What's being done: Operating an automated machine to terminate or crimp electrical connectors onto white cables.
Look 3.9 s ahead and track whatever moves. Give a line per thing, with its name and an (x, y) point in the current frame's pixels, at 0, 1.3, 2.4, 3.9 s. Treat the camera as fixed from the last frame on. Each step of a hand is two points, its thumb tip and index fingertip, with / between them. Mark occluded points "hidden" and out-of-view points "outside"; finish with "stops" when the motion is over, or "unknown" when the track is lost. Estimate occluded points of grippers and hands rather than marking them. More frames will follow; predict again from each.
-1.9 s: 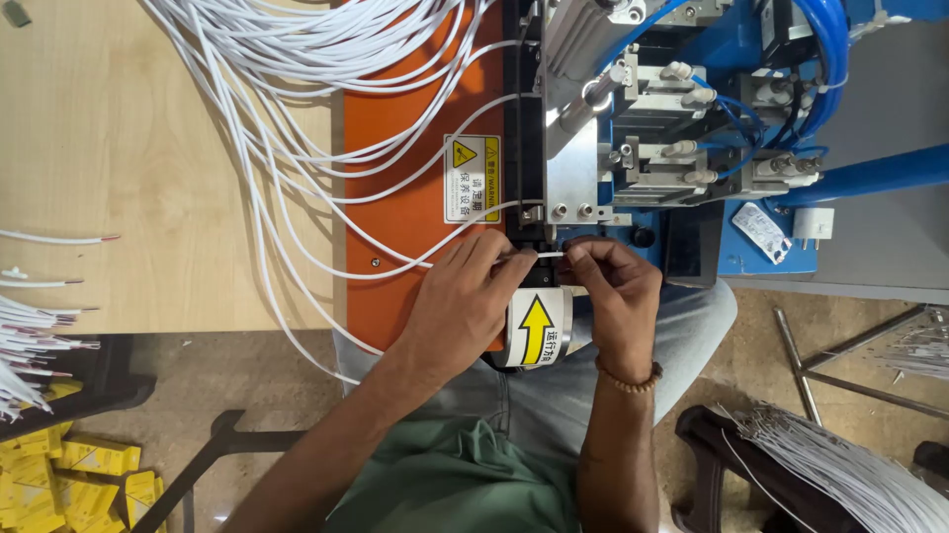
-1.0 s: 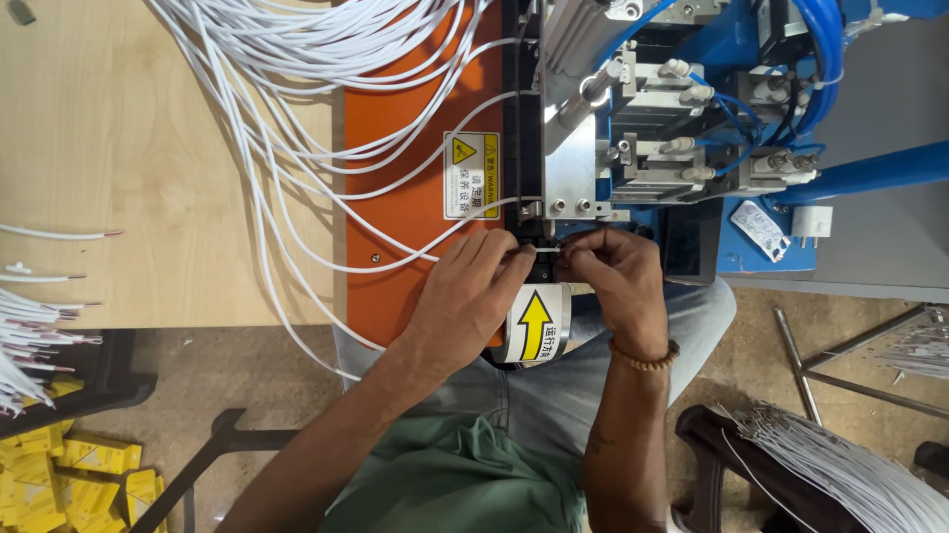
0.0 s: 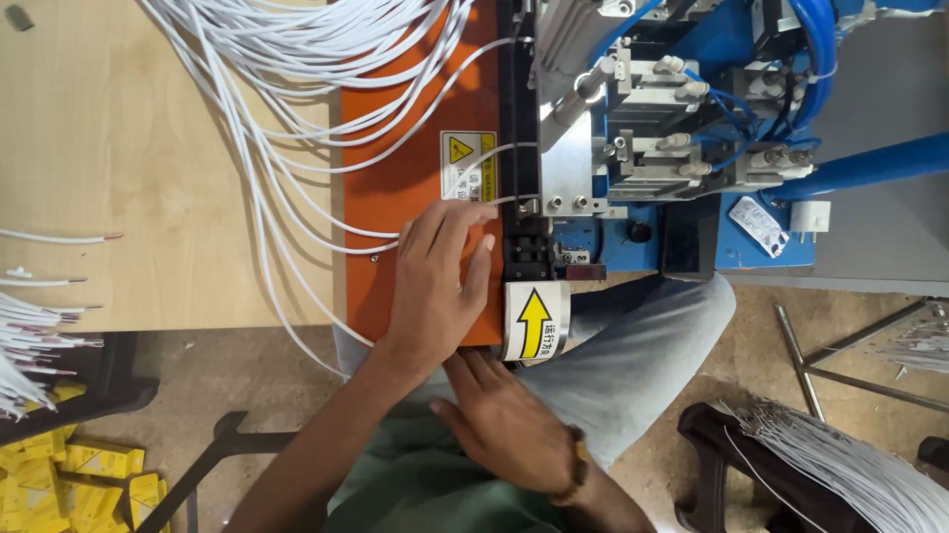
white cable: (329, 314) (384, 274) (377, 280) (382, 266)
left hand: (487, 241)/(490, 213) (530, 346)/(545, 326) (522, 338)/(537, 315) (509, 307)/(531, 271)
right hand: (439, 406)/(443, 356) (574, 338)/(585, 319) (585, 344)/(578, 318) (568, 297)/(565, 287)

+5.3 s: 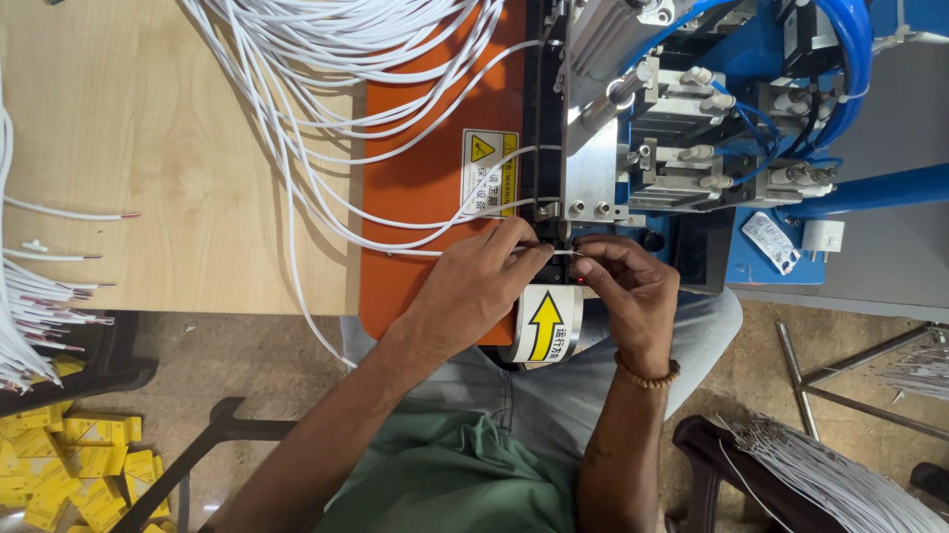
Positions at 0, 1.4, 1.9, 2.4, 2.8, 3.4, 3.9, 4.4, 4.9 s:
white cable: (412, 253) (416, 252) (409, 253) (416, 223) stops
white cable: (302, 308) (302, 308) (302, 308) (302, 308) (368, 269) (411, 257) (406, 267) stops
left hand: (530, 271)/(542, 247) (530, 274)/(541, 251) (523, 272)/(537, 242) (497, 226)/(497, 206) (519, 296)/(524, 263) (558, 334)/(565, 312) (541, 331)/(561, 317) (532, 327)/(553, 316) (527, 317)/(543, 307)
right hand: (583, 265)/(586, 246) (591, 244)/(587, 238) (591, 243)/(580, 248) (390, 416)/(381, 374) (484, 393)/(477, 379) (586, 328)/(640, 312) (576, 332)/(631, 299) (581, 335)/(598, 308) (579, 330)/(595, 299)

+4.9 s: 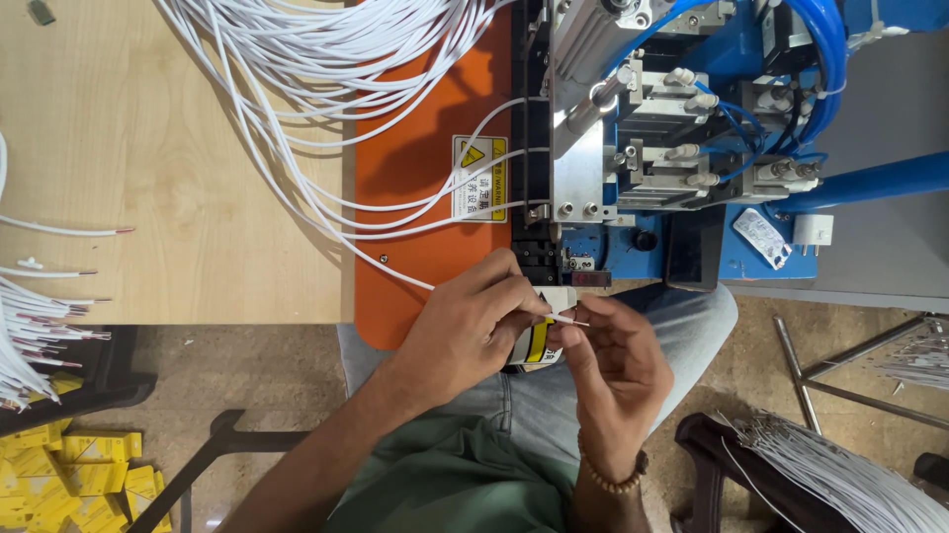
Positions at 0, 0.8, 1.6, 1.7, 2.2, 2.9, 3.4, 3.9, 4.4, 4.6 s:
white cable: (397, 274) (403, 257) (400, 251) (402, 251) (402, 252) (391, 267) (385, 235) stops
coiled bunch of white cables: (335, 41) (335, 41) (335, 41) (335, 41) (335, 41) (335, 41) (335, 41) (335, 41) outside outside
left hand: (521, 319)/(536, 309) (516, 313)/(527, 309) (521, 284)/(533, 254) (521, 284)/(533, 254) (520, 285)/(531, 256) (507, 272)/(522, 252) (510, 206)/(498, 166) outside outside outside
right hand: (572, 330)/(587, 299) (577, 332)/(576, 322) (577, 253)/(570, 247) (578, 253)/(571, 246) (580, 256)/(574, 241) (590, 248)/(585, 247) (516, 308)/(521, 298) (501, 290)/(530, 265) (495, 276)/(560, 247) (495, 282)/(554, 255)

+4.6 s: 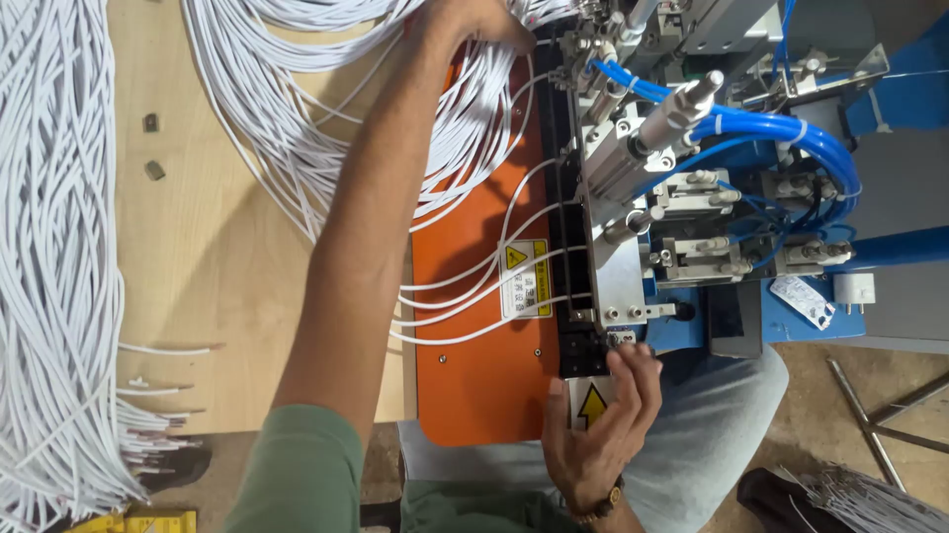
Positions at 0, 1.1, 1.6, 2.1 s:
coiled bunch of white cables: (348, 111) hidden (323, 65) (330, 55)
right hand: (559, 380)/(614, 358) (556, 402)/(568, 398) stops

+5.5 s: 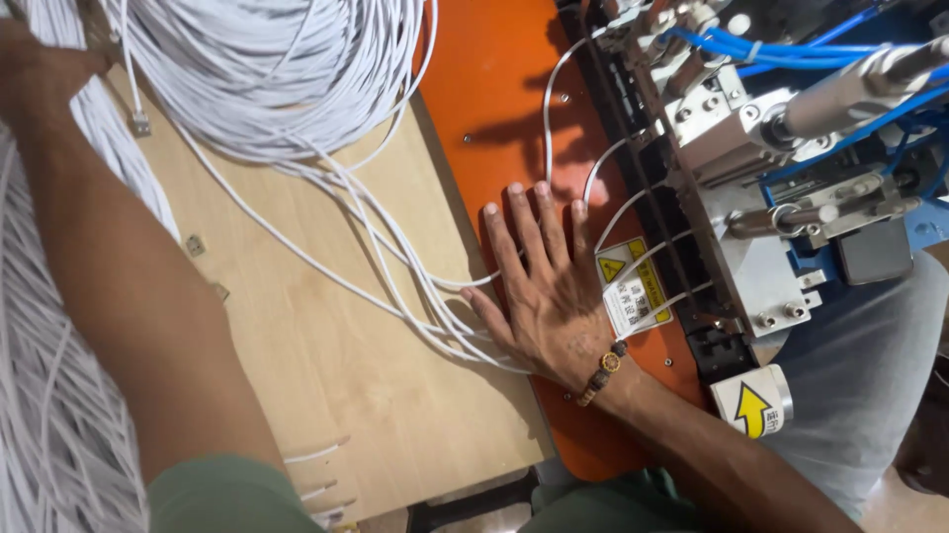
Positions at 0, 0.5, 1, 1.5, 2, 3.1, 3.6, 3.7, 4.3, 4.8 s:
long bundle of white cables: (104, 133) (127, 169) (155, 214) (191, 269) (242, 333) (322, 406) (356, 512) (365, 532) outside outside
right hand: (469, 289)/(499, 206) (472, 306)/(502, 220) (473, 310)/(506, 226) (529, 360)/(576, 287) outside outside outside outside outside outside

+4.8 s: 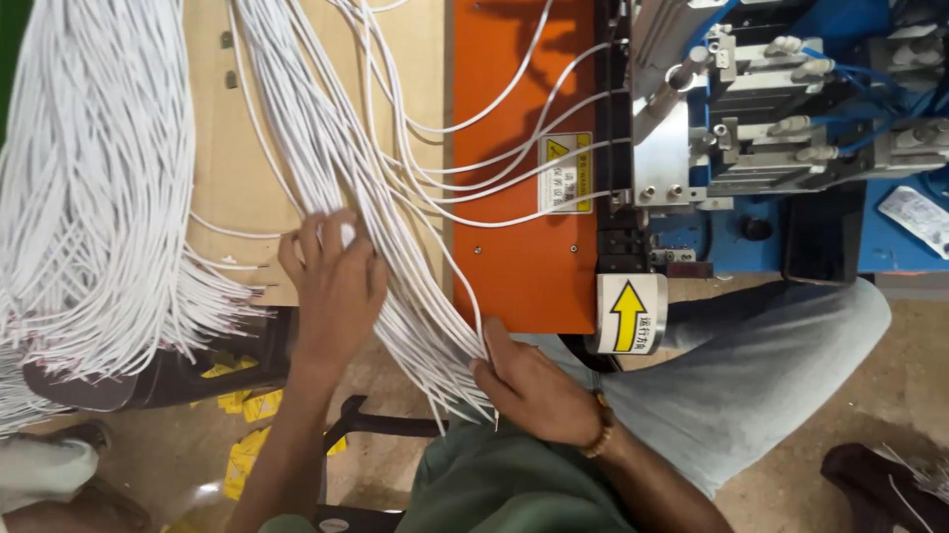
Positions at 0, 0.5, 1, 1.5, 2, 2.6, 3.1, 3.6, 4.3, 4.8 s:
long bundle of white cables: (329, 163) (341, 172) (362, 198) (357, 207) stops
white cable: hidden hidden (512, 245) (476, 240) (518, 257) (510, 270) (511, 268) (510, 265) (499, 271) (504, 247)
left hand: (381, 267)/(373, 261) (443, 354)/(452, 329) (480, 369)/(482, 341) (565, 329)/(567, 308) (636, 331)/(653, 303) (631, 338)/(653, 311) (625, 342)/(648, 314) (635, 326)/(644, 312) (617, 326)/(631, 310) (603, 305)/(647, 268)
right hand: (476, 367)/(489, 348) (463, 382)/(463, 339) (551, 356)/(547, 322) (608, 347)/(597, 314) (671, 328)/(712, 304) (670, 328)/(707, 323) (667, 333)/(685, 312) (664, 325)/(686, 313) (659, 327)/(668, 302) (697, 285)/(695, 274)

